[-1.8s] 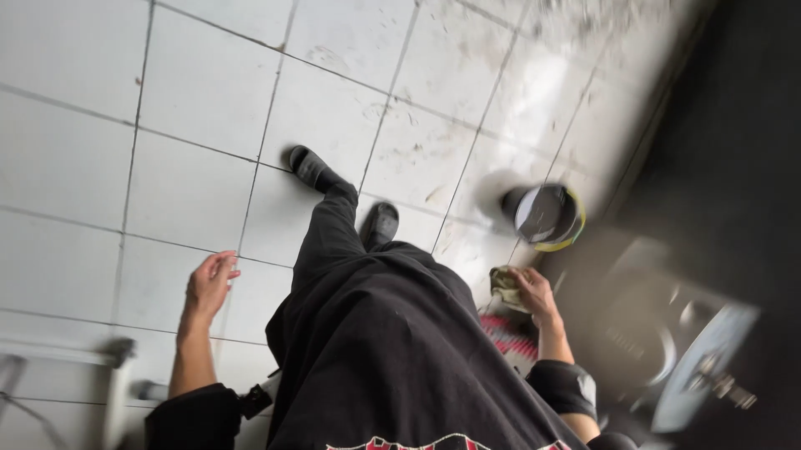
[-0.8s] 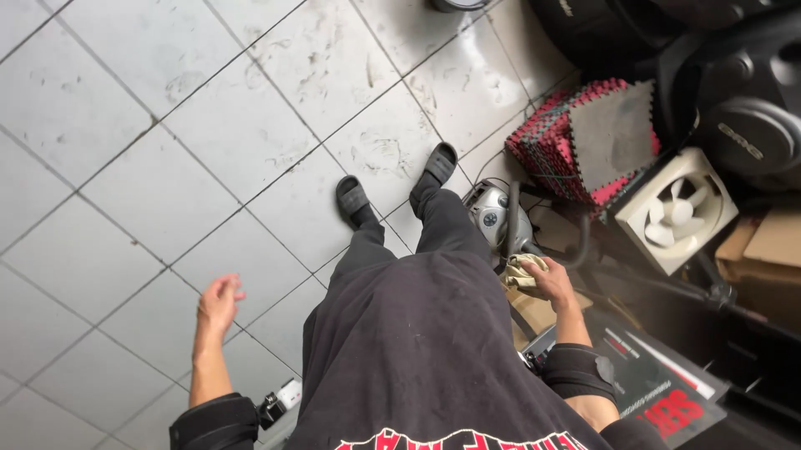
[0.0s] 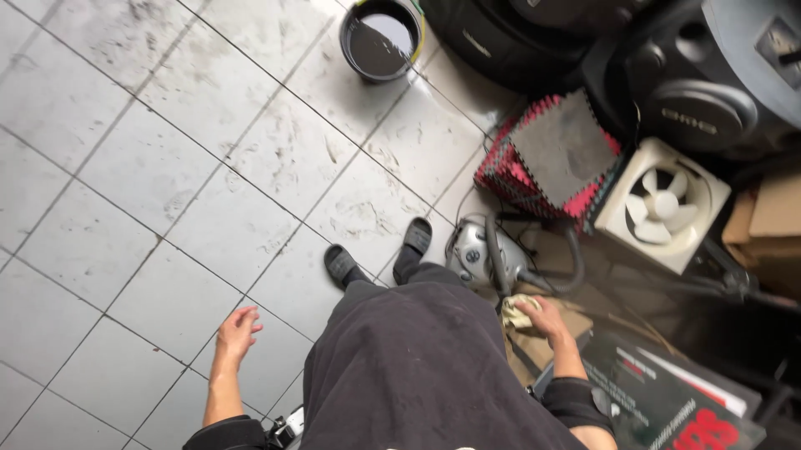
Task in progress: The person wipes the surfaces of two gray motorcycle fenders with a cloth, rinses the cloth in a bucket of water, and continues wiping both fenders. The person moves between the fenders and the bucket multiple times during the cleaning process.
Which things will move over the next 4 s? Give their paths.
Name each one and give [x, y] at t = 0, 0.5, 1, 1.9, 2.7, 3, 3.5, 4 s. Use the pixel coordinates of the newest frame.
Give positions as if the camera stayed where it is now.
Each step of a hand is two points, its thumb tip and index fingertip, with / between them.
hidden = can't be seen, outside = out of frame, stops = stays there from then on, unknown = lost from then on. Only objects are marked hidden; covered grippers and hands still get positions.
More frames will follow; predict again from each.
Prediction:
pale yellow cloth: [518, 312] [539, 288] [526, 309] [511, 276] outside outside outside outside
left hand: [252, 310]/[256, 305] [400, 229]/[446, 217] [536, 129]/[566, 181] [387, 6]/outside outside outside outside outside
right hand: [517, 300]/[522, 296] [537, 279]/[540, 279] [527, 295]/[531, 297] [510, 257]/[506, 267] outside outside outside outside

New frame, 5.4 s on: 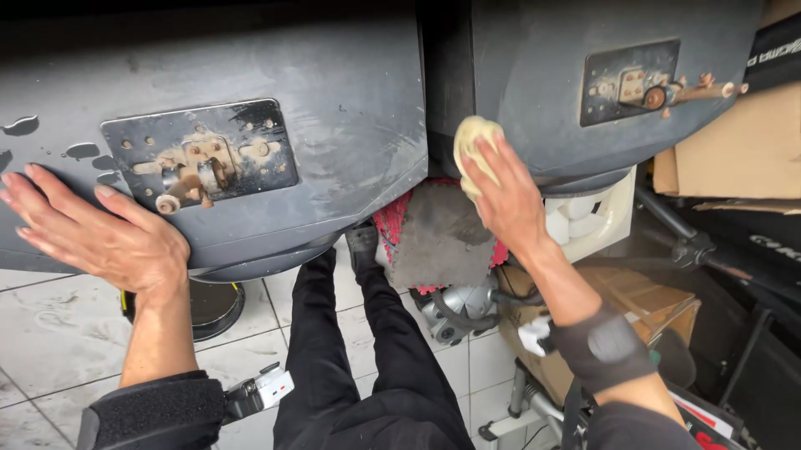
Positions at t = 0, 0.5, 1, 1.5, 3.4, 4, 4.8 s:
pale yellow cloth: [474, 150] [481, 203] [487, 150] [482, 49] [474, 32] [467, 51] hidden
left hand: [95, 189]/[28, 165] [338, 265]/[320, 227] [489, 167]/[454, 127] [493, 49]/[454, 25] [450, 74]/[450, 47] [451, 93]/[444, 63] [418, 142]/[413, 130]
right hand: [482, 190]/[467, 154] [493, 196]/[493, 176] [570, 126]/[572, 101] [553, 100]/[584, 62] [546, 102]/[577, 62] [547, 105]/[577, 65] [552, 98]/[583, 57]

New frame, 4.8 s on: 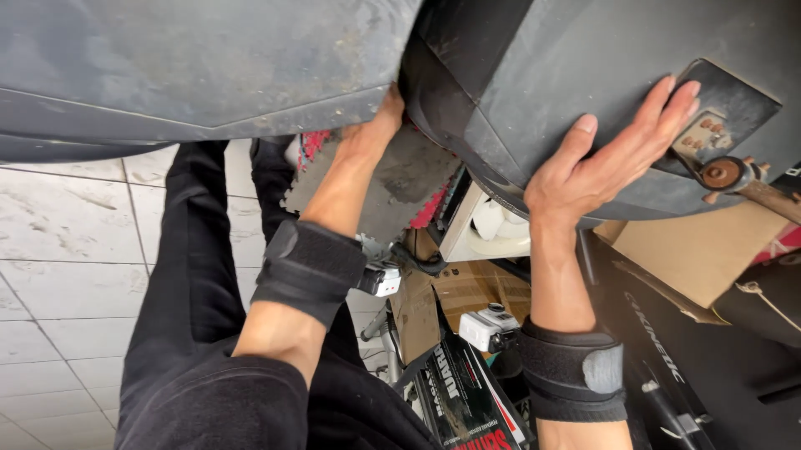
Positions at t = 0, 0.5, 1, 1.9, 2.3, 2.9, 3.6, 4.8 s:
pale yellow cloth: hidden hidden hidden [433, 51] [476, 142] [431, 240] [669, 101] [598, 249]
right hand: [595, 118]/[669, 83] [584, 116]/[653, 87] [587, 118]/[649, 96] [591, 129]/[653, 102] [600, 121]/[684, 96] [583, 178]/[631, 142] [577, 129]/[669, 110] [610, 248]/[629, 247]

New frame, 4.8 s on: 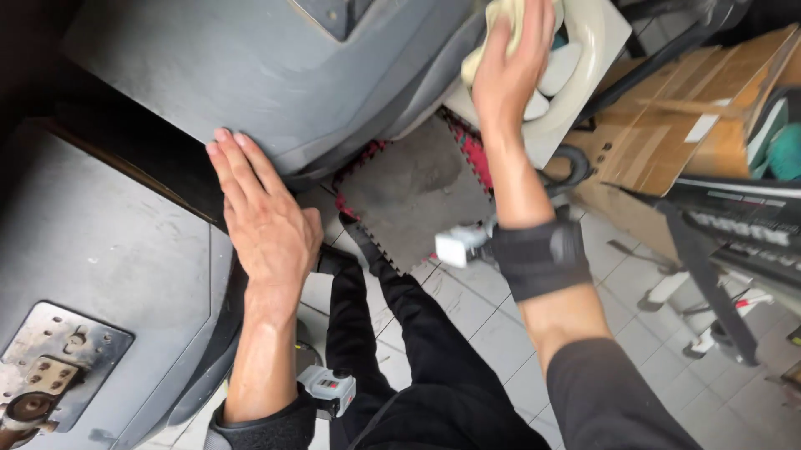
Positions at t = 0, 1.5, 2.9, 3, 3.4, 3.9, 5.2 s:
pale yellow cloth: [497, 32] [340, 165] [263, 119] [258, 126] [254, 89] outside outside
left hand: [298, 216]/[235, 137] [260, 210]/[242, 143] [264, 202]/[235, 143] [257, 209]/[225, 145] [282, 179]/[201, 128] [255, 186]/[202, 128] [323, 41]/outside
right hand: [500, 18]/outside [331, 198]/[333, 169] [284, 184]/[254, 147] [290, 177]/[254, 144] [287, 119]/[253, 85] [182, 28]/outside outside

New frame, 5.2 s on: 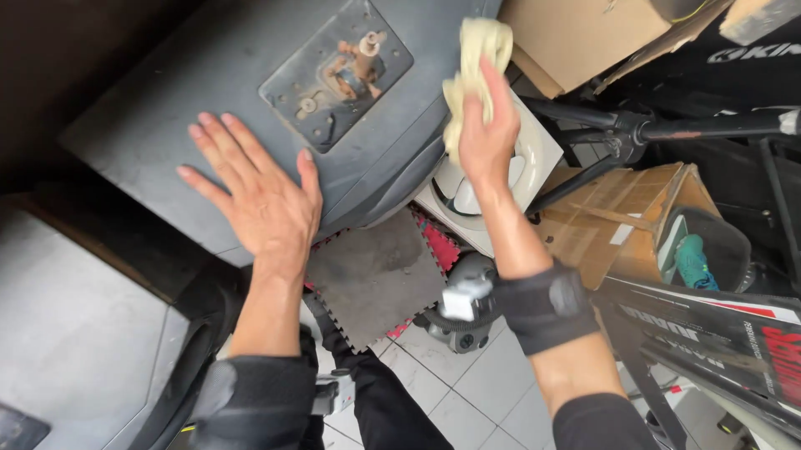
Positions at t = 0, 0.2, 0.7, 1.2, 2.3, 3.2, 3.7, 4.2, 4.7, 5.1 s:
pale yellow cloth: [478, 72] [440, 9] outside outside hidden [426, 58] [384, 3] [403, 127] [368, 169] outside
left hand: [306, 154]/[224, 117] [306, 155]/[223, 117] [307, 167]/[227, 128] [310, 168]/[230, 130] [309, 164]/[228, 125] [305, 163]/[223, 124] [305, 161]/[222, 124] [302, 160]/[224, 123] [296, 166]/[230, 128] [297, 170]/[229, 131]
right hand: [477, 98]/[484, 59] [453, 7]/outside [329, 33]/[278, 21] outside unknown

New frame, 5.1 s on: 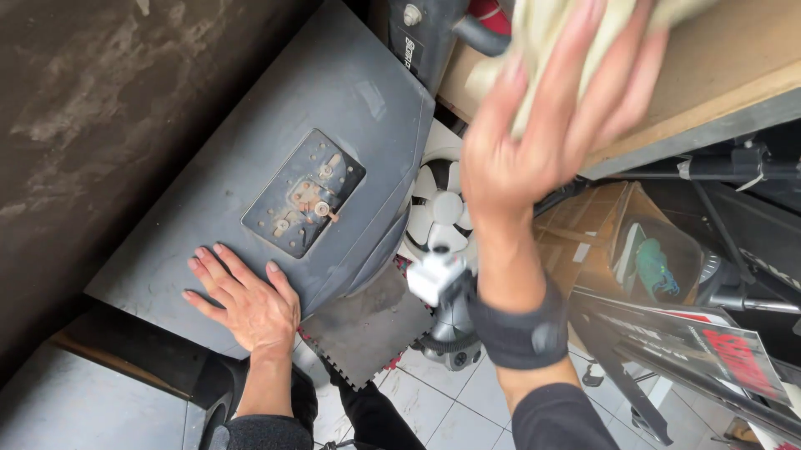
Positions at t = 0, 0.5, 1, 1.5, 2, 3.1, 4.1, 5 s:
pale yellow cloth: [576, 44] [476, 53] [468, 5] outside [410, 6] hidden [343, 70] [433, 105]
right hand: [521, 67]/[567, 19] [452, 96]/[467, 57] [430, 36]/outside outside [430, 52]/[412, 24] [405, 76]/[392, 67] [371, 110]/[358, 90] [438, 112]/[449, 88]

